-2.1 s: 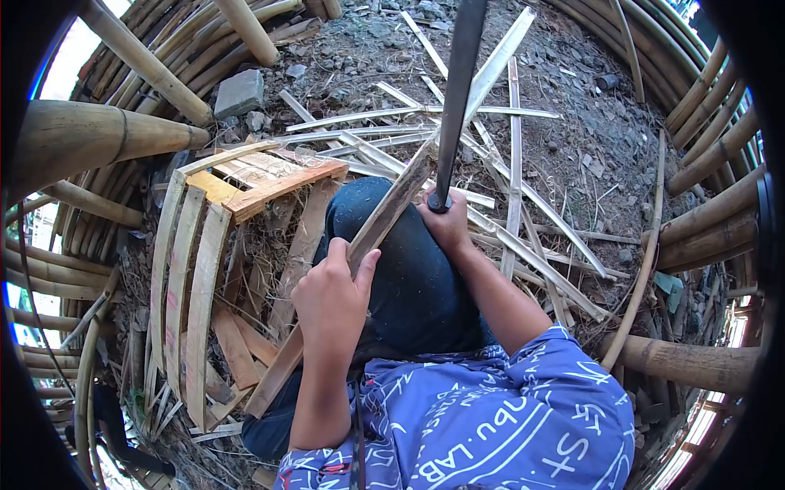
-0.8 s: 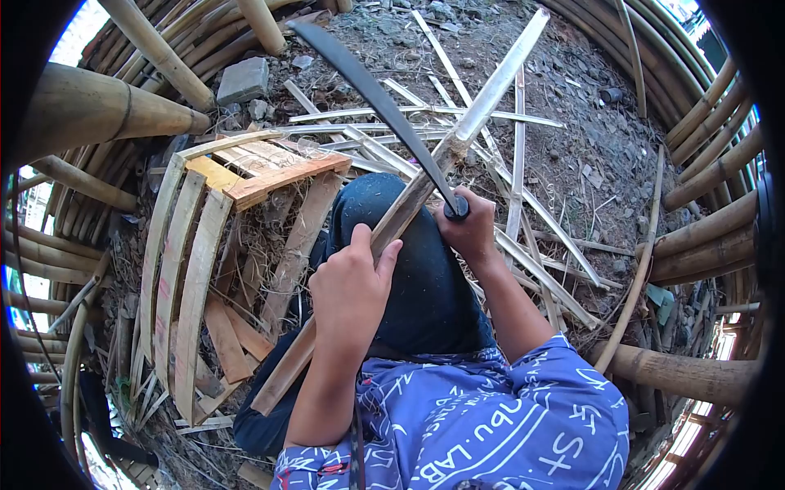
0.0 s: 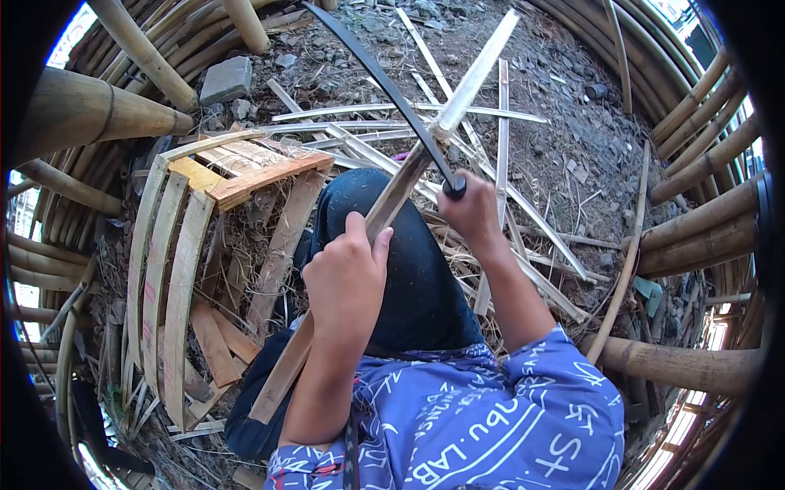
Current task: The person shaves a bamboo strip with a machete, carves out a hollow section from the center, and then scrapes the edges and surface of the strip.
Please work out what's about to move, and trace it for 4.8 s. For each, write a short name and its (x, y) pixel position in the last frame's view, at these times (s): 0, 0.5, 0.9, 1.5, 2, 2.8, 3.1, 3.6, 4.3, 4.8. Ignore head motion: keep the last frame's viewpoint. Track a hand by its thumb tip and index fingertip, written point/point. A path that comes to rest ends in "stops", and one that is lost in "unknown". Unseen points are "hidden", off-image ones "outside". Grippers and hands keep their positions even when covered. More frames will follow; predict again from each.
machete with dark curved blade: (392, 92) (460, 106) (473, 208) (432, 123) (425, 126) (429, 118) (429, 122) (421, 117) (497, 95) (532, 110)
long split bamboo strip: (395, 196) (391, 198) (395, 191) (392, 191) (400, 187) (397, 188) (393, 184) (396, 169) (392, 217) (381, 247)
left hand: (387, 226)/(359, 237) (385, 230)/(357, 240) (390, 218)/(361, 230) (390, 208)/(365, 220) (399, 199)/(376, 211) (393, 201)/(365, 212) (389, 205)/(363, 219) (362, 225)/(340, 235) (281, 340)/(254, 343) (251, 387)/(232, 388)
right hand: (445, 185)/(451, 186) (474, 176)/(478, 173) (465, 207)/(472, 205) (468, 196)/(474, 193) (469, 198)/(474, 199) (462, 195)/(467, 196) (470, 201)/(476, 202) (495, 195)/(499, 190) (493, 191)/(505, 199) (512, 185)/(516, 192)

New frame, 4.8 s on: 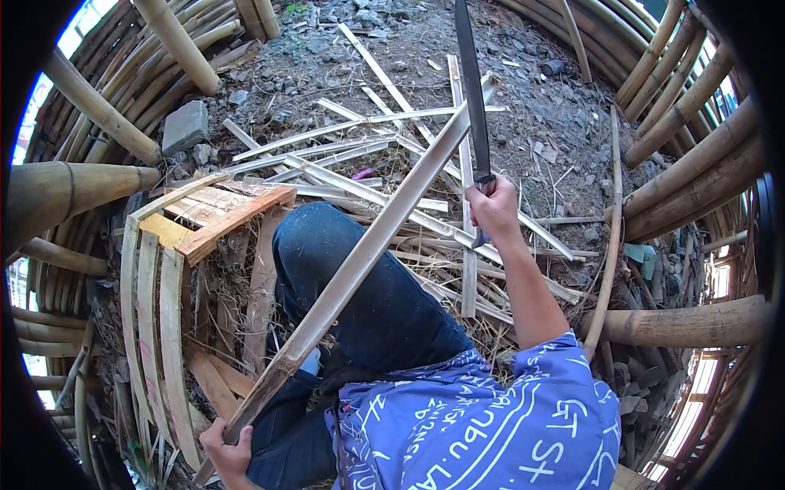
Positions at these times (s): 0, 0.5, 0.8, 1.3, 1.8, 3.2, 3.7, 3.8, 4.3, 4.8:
machete with dark curved blade: (475, 104) (410, 108) (466, 86) (404, 123) (455, 107) (386, 143) (425, 132) (467, 129) (462, 123) (478, 138)
long split bamboo strip: (351, 272) (349, 282) (351, 287) (355, 289) (350, 291) (350, 297) (349, 301) (351, 304) (348, 323) (285, 375)
left hand: (252, 426)/(234, 429) (248, 431)/(234, 434) (244, 437)/(226, 444) (247, 445)/(221, 444) (237, 450)/(219, 446) (251, 446)/(232, 444) (247, 453)/(231, 450) (237, 465)/(222, 463) (248, 460)/(220, 454) (228, 441)/(213, 440)
right hand: (468, 186)/(474, 192) (471, 181)/(476, 176) (497, 152)/(498, 151) (469, 173)/(473, 171) (479, 164)/(481, 163) (448, 188)/(451, 181) (468, 172)/(472, 172) (486, 166)/(488, 166) (481, 175)/(487, 173) (456, 178)/(444, 171)

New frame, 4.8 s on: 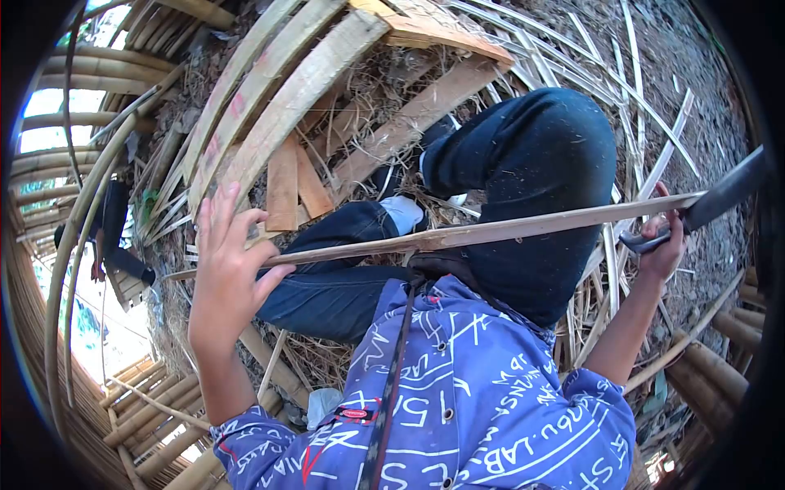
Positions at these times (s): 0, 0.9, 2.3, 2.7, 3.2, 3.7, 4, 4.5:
machete with dark curved blade: (711, 203) (707, 199) (703, 233) (738, 282) (654, 117) (691, 184) (642, 129) (695, 201)
long split bamboo strip: (429, 240) (567, 220) (615, 220) (621, 213) (594, 211) (582, 216) (575, 216) (564, 228)
left hand: (283, 269)/(265, 259) (547, 226)/(568, 109) (533, 254)/(522, 201) (552, 234)/(517, 218) (557, 238)/(518, 222) (553, 245)/(510, 230) (550, 249)/(512, 235) (514, 263)/(469, 248)
right hand: (676, 207)/(670, 190) (686, 200)/(679, 195) (668, 224)/(670, 232) (690, 256)/(694, 265) (642, 234)/(650, 230) (667, 235)/(669, 236) (654, 238)/(656, 237) (689, 220)/(688, 222)

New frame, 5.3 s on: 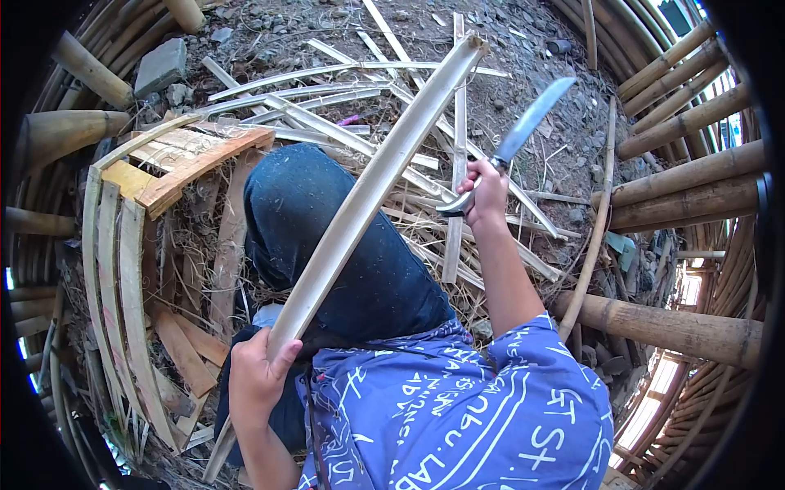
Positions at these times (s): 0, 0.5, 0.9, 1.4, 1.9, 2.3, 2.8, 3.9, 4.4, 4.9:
machete with dark curved blade: (515, 137) (322, 118) (323, 135) (493, 127) (437, 189) (272, 154) (295, 103) (419, 103) (298, 95) (438, 109)
long split bamboo strip: (340, 241) (327, 244) (321, 253) (299, 276) (298, 264) (306, 268) (306, 267) (302, 258) (310, 270) (316, 287)
left hand: (303, 335)/(281, 347) (291, 358)/(263, 369) (296, 369)/(266, 382) (260, 422)/(246, 428) (271, 396)/(258, 404) (291, 383)/(264, 402) (294, 394)/(266, 416) (286, 380)/(255, 399) (296, 376)/(265, 402) (290, 408)/(264, 426)
right hand: (474, 157)/(476, 163) (434, 184)/(439, 171) (436, 157)/(444, 147) (488, 128)/(490, 134) (424, 195)/(432, 190) (406, 187)/(412, 176) (412, 150)/(419, 139) (432, 178)/(438, 174) (415, 147)/(418, 141) (448, 134)/(453, 135)

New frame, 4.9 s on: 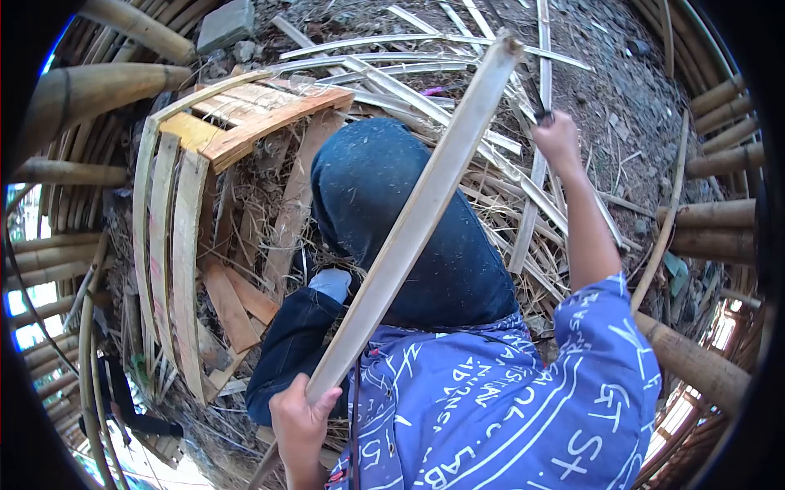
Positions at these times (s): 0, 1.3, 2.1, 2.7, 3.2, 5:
machete with dark curved blade: (530, 93) (331, 114) (328, 146) (314, 151) (552, 108) (588, 12)
long split bamboo strip: (392, 261) (403, 230) (411, 226) (410, 227) (403, 243) (406, 155)
left hand: (344, 384)/(309, 398) (418, 244)/(371, 272) (426, 238)/(377, 268) (435, 230)/(378, 257) (426, 250)/(373, 271) unknown
right hand: (538, 121)/(543, 123) (481, 173)/(489, 158) (481, 221)/(482, 207) (472, 191)/(475, 172) (522, 156)/(527, 164) (542, 14)/(551, 38)

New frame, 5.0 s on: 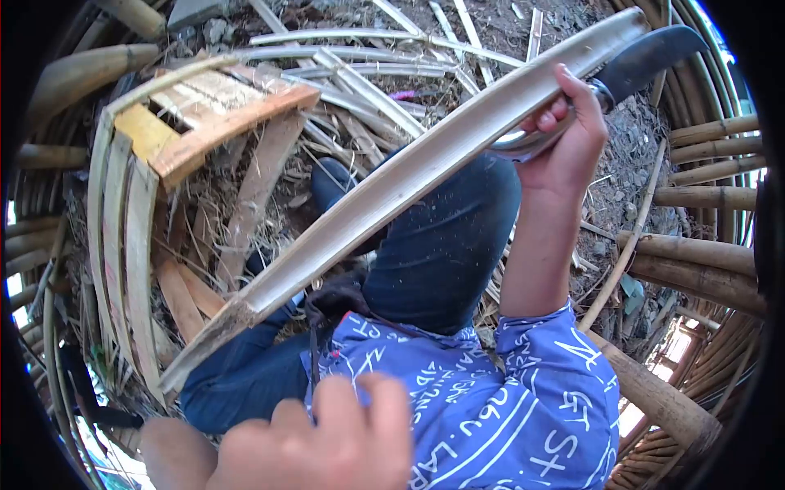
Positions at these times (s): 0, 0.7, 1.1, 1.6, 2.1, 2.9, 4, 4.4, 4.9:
machete with dark curved blade: (619, 78) (567, 48) (554, 65) (514, 30) (398, 8) (217, 106) (272, 63) (436, 23) (542, 18)
long split bamboo strip: (374, 202) (274, 230) (256, 262) (213, 239) (166, 258) (170, 285) (120, 258) (110, 296) (150, 303)
right hand: (565, 64)/(567, 96) (522, 39)/(531, 64) (523, 49)/(530, 72) (495, 41)/(475, 29) (340, 125)/(355, 116) (194, 209)/(212, 197) (257, 186)/(270, 151) (391, 153)/(384, 108) (426, 196)/(439, 135)

